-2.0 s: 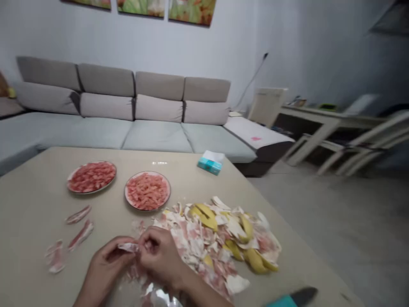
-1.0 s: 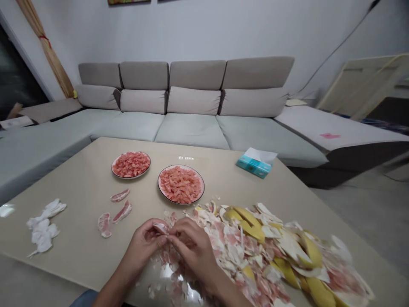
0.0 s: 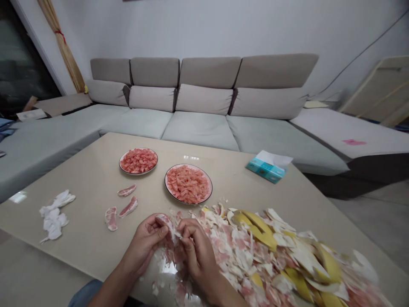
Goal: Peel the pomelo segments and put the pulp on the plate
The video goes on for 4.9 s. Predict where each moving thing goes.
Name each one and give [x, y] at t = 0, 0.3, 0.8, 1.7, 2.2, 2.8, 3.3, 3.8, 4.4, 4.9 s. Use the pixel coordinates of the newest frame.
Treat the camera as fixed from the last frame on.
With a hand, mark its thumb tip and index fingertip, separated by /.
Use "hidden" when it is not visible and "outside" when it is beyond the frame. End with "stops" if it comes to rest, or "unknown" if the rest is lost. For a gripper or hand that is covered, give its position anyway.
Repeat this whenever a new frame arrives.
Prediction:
pink pomelo segment: [166, 223] [161, 221] [164, 226] [166, 225] [163, 221] [167, 226] [162, 219] [164, 231] [167, 237] [167, 224]
left hand: [171, 227]/[169, 225] [163, 219]/[160, 219] [163, 223]/[164, 208] [172, 231]/[170, 225] [167, 223]/[164, 217] [175, 232]/[171, 226] [163, 218]/[160, 217] [166, 220]/[167, 222] [169, 227]/[171, 225] [165, 223]/[167, 210]
right hand: [187, 235]/[183, 244] [190, 231]/[187, 240] [179, 232]/[173, 235] [177, 233]/[177, 238] [186, 239]/[181, 248] [178, 234]/[177, 241] [180, 231]/[179, 243] [177, 240]/[167, 232] [190, 236]/[183, 235] [177, 232]/[172, 230]

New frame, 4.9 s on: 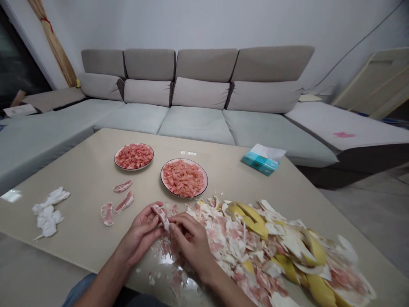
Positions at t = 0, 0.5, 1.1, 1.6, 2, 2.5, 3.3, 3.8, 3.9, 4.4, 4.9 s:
pink pomelo segment: [162, 217] [166, 219] [160, 215] [163, 222] [169, 224] [173, 228] [167, 230] [158, 222] [157, 221] [160, 224] [157, 220]
left hand: [160, 217]/[162, 204] [167, 220]/[168, 206] [155, 211]/[158, 195] [156, 213]/[163, 199] [169, 229]/[177, 213] [176, 234]/[180, 213] [164, 218]/[168, 212] [157, 211]/[160, 204] [156, 209]/[158, 202] [157, 210]/[161, 204] [155, 209]/[159, 202]
right hand: [173, 224]/[167, 223] [176, 231]/[172, 234] [178, 226]/[171, 223] [186, 220]/[180, 216] [174, 223]/[174, 221] [179, 219]/[177, 224] [178, 220]/[179, 227] [178, 221]/[183, 230] [180, 219]/[183, 229] [171, 230]/[169, 236] [172, 229]/[171, 234]

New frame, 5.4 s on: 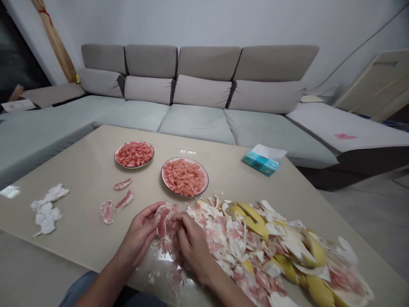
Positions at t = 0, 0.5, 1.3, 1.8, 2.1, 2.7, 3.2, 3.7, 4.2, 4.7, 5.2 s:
pink pomelo segment: [163, 222] [167, 225] [167, 233] [165, 230] [166, 232] [171, 238] [164, 236] [164, 228] [161, 226] [159, 210] [164, 217]
left hand: [162, 214]/[163, 203] [168, 219]/[168, 208] [169, 222]/[177, 219] [165, 219]/[170, 213] [168, 219]/[168, 217] [174, 226]/[171, 224] [168, 225]/[171, 226] [175, 228]/[176, 223] [173, 228]/[168, 212] [165, 218]/[164, 207] [169, 223]/[169, 206]
right hand: [179, 225]/[170, 227] [172, 223]/[168, 224] [173, 233]/[176, 235] [172, 222]/[171, 222] [172, 223]/[168, 223] [173, 227]/[178, 233] [179, 225]/[182, 230] [175, 222]/[177, 230] [176, 223]/[173, 224] [175, 223]/[172, 228] [175, 225]/[168, 221]

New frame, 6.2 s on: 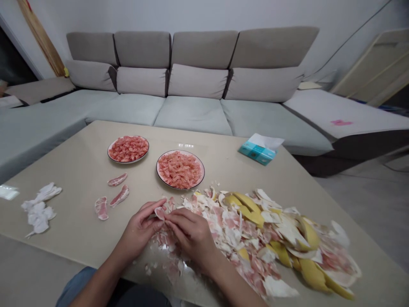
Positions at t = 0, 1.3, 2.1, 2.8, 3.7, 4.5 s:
pink pomelo segment: [161, 214] [157, 217] [153, 221] [150, 230] [156, 221] [161, 216]
left hand: [164, 219]/[166, 200] [161, 218]/[163, 205] [162, 220]/[165, 210] [158, 209]/[161, 211] [157, 206]/[154, 209] [156, 206]/[153, 211]
right hand: [171, 222]/[162, 216] [173, 221]/[174, 221] [170, 220]/[162, 217] [168, 227]/[162, 224] [158, 231]/[162, 230] [171, 224]/[171, 229]

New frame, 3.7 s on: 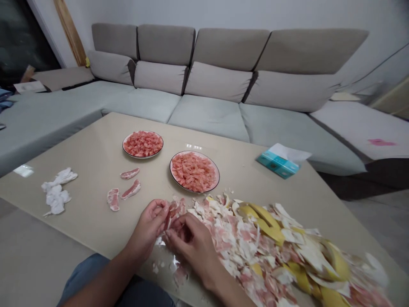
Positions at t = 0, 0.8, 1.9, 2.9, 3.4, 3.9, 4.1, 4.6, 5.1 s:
pink pomelo segment: [169, 221] [175, 216] [182, 213] [176, 211] [181, 212] [181, 217] [179, 216] [176, 216] [175, 212]
left hand: [172, 206]/[168, 208] [170, 205]/[167, 209] [181, 221]/[178, 213] [178, 218]/[180, 204] [183, 222]/[180, 212] [185, 225]/[183, 212] [181, 223]/[183, 215] [176, 224]/[184, 212] [181, 221]/[176, 211]
right hand: [170, 231]/[174, 230] [184, 226]/[184, 231] [183, 220]/[182, 227] [186, 218]/[182, 222] [186, 219]/[182, 222] [186, 226]/[187, 228] [185, 222]/[188, 228] [189, 218]/[189, 225] [182, 220]/[184, 222]

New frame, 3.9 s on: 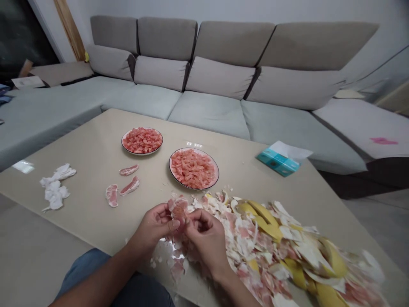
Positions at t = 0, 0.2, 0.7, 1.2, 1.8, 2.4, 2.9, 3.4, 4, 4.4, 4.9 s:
pink pomelo segment: [180, 213] [177, 213] [174, 212] [173, 208] [169, 218] [176, 216] [173, 218] [174, 218] [175, 226] [174, 231] [168, 223]
left hand: [182, 221]/[181, 208] [179, 219]/[181, 211] [174, 220]/[182, 208] [179, 217]/[175, 208] [175, 215]/[172, 214] [174, 214]/[173, 210] [177, 210]/[175, 209] [178, 211]/[174, 212] [180, 217]/[177, 216] [176, 216]/[179, 217] [177, 213]/[179, 213]
right hand: [184, 222]/[185, 224] [183, 218]/[186, 224] [187, 214]/[187, 221] [180, 216]/[182, 218] [180, 215]/[179, 220] [183, 211]/[179, 214] [180, 214]/[174, 215] [178, 215]/[173, 216] [180, 220]/[182, 227] [181, 220]/[184, 224] [182, 216]/[184, 221]

